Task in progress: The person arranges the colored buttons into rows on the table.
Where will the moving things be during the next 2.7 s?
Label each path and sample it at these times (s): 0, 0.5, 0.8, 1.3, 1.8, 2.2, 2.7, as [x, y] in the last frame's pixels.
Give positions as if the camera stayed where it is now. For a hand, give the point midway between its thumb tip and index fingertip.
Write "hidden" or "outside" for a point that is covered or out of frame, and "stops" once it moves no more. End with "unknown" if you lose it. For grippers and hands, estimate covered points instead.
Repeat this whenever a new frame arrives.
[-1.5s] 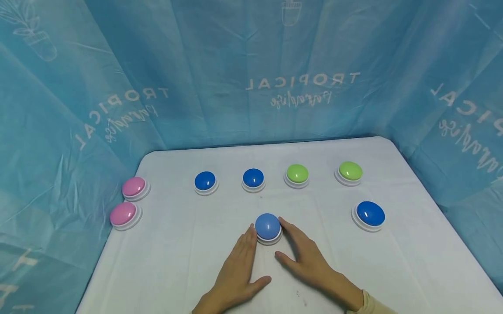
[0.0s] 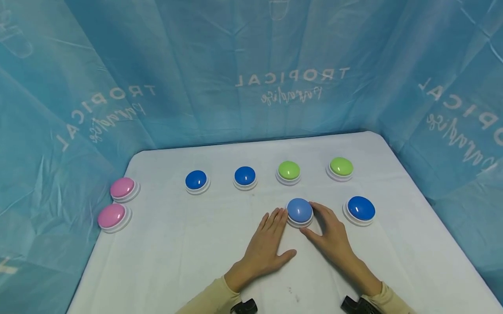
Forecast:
right hand: [307, 218] [308, 215] [283, 233] [239, 245] [189, 235] [164, 232] [145, 221]

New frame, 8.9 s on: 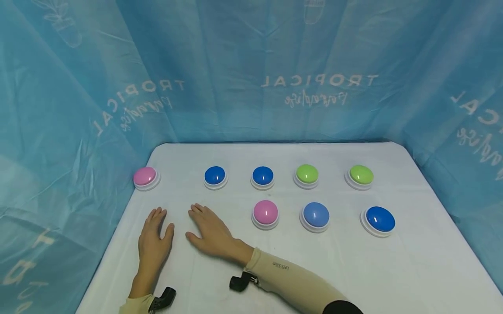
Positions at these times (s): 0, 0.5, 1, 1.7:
left hand: [168, 218] [152, 206] [145, 194] [144, 188]
right hand: [189, 223] [172, 206] [165, 189] [157, 187]

